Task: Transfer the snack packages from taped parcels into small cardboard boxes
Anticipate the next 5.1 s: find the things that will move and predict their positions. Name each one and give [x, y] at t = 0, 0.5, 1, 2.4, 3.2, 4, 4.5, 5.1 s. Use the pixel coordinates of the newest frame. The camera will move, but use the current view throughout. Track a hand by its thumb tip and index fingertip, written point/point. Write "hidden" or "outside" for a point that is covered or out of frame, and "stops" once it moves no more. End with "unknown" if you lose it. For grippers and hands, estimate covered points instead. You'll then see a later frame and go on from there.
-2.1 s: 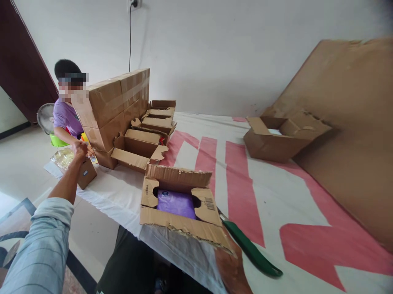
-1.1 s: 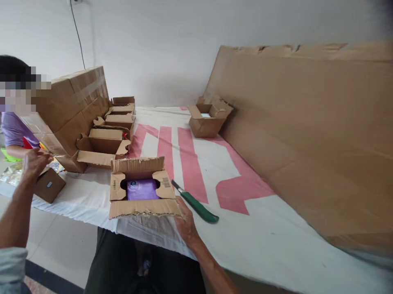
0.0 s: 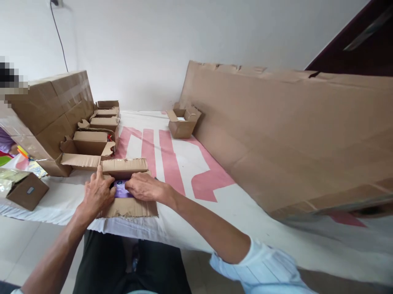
small cardboard box with torn flaps: [126, 192] [127, 191] [130, 193] [129, 195] [134, 192] [125, 193] stops
purple soft package: [122, 189] [122, 189] [122, 189] [121, 195] [132, 187] [119, 148] [119, 151] [123, 150]
left hand: [113, 187]/[114, 184] [102, 183]/[109, 173] [111, 203]/[107, 172] [115, 213]/[108, 177] [115, 207]/[112, 172] [115, 164]/[111, 139] [116, 164]/[114, 144] [115, 164]/[114, 141]
right hand: [128, 188]/[131, 195] [150, 186]/[150, 189] [145, 192]/[144, 188] [127, 192]/[136, 186] [140, 179]/[145, 167] [131, 147]/[129, 137] [129, 150]/[125, 141] [128, 153]/[129, 142]

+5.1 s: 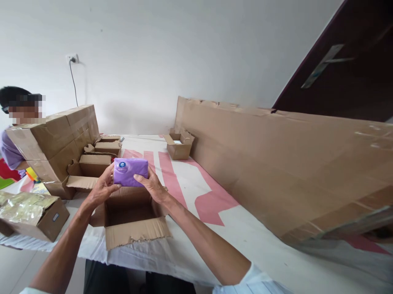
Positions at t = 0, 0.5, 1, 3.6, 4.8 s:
small cardboard box with torn flaps: [132, 216] [132, 216] [132, 216] [132, 205] [106, 165]
purple soft package: [131, 172] [158, 180] [164, 180] [107, 159] hidden
small open cardboard box: [91, 170] [91, 170] [102, 162] [111, 143] [111, 143]
right hand: [134, 175]/[134, 164] [162, 183]/[160, 174] [166, 183]/[163, 176] [157, 199]/[159, 203] [147, 192]/[145, 189]

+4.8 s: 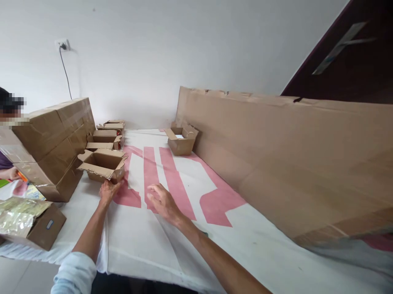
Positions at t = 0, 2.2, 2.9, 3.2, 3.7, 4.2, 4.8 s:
green utility knife: hidden hidden [187, 226] [195, 223] [166, 212] [148, 207] [124, 211]
taped cardboard parcel: [31, 223] [31, 229] [80, 226] [119, 222] [119, 222] [130, 223] [130, 224]
left hand: [122, 180]/[111, 182] [40, 243]/[60, 201] [101, 229]/[103, 201] [111, 207]/[110, 192] [89, 221]/[87, 218] [98, 227]/[97, 224] [100, 233]/[104, 216]

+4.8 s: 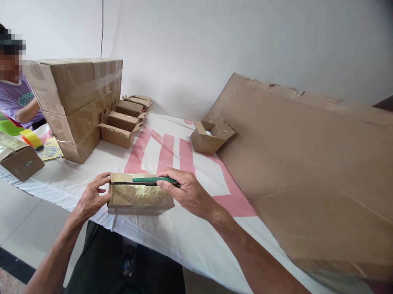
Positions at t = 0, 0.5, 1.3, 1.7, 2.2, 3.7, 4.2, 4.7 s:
green utility knife: [149, 181] [142, 177] [154, 179] [176, 181] [196, 199] [190, 207] stops
taped cardboard parcel: [140, 195] [139, 195] [143, 193] [145, 193] [146, 191] [146, 197] [142, 198] [149, 203]
green and white snack package: hidden hidden hidden hidden hidden [134, 197] [157, 174] [147, 158]
left hand: [114, 194]/[119, 182] [114, 194]/[119, 180] [114, 189]/[118, 179] [117, 187]/[120, 179] [121, 190]/[124, 173] [123, 209]/[120, 168] [121, 185]/[115, 161] [149, 179]/[147, 156]
right hand: [157, 181]/[156, 185] [149, 175]/[149, 182] [164, 176]/[168, 182] [185, 183]/[184, 188] [206, 209]/[199, 201] [148, 203]/[146, 199] [160, 180]/[154, 179] [146, 164]/[138, 161]

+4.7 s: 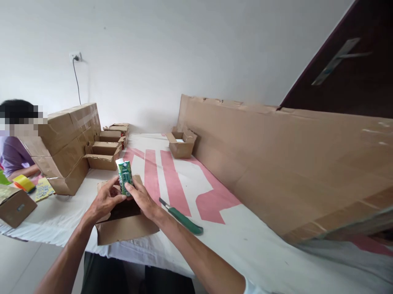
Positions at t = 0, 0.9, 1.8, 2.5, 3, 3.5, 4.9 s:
taped cardboard parcel: [126, 216] [126, 216] [126, 216] [127, 209] [127, 209] [127, 208] [101, 172]
green and white snack package: [125, 177] [123, 175] [123, 158] [101, 165] [101, 172] [107, 171] hidden

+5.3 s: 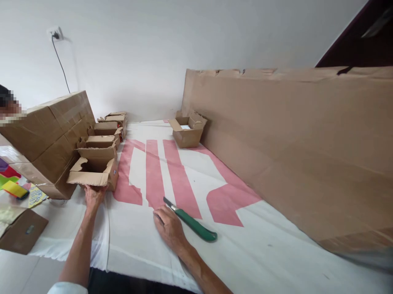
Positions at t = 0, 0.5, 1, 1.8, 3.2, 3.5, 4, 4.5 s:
green utility knife: [192, 223] [192, 223] [192, 223] [182, 219] [157, 209] [157, 205] [140, 219] [140, 219]
taped cardboard parcel: [20, 229] [20, 229] [20, 229] [40, 232] [122, 236] [121, 237] stops
left hand: [108, 184]/[89, 178] [111, 175]/[98, 172] [113, 186]/[108, 183] [35, 259]/[63, 209] [90, 238]/[91, 229] [92, 238]/[93, 233] [95, 239]/[96, 243] [96, 244]/[104, 229]
right hand: [156, 215]/[152, 218] [156, 215]/[152, 219] [156, 220]/[153, 221] [179, 220]/[175, 216] [160, 224]/[156, 219] [159, 217]/[156, 216] [144, 225]/[145, 230] [144, 225]/[145, 229]

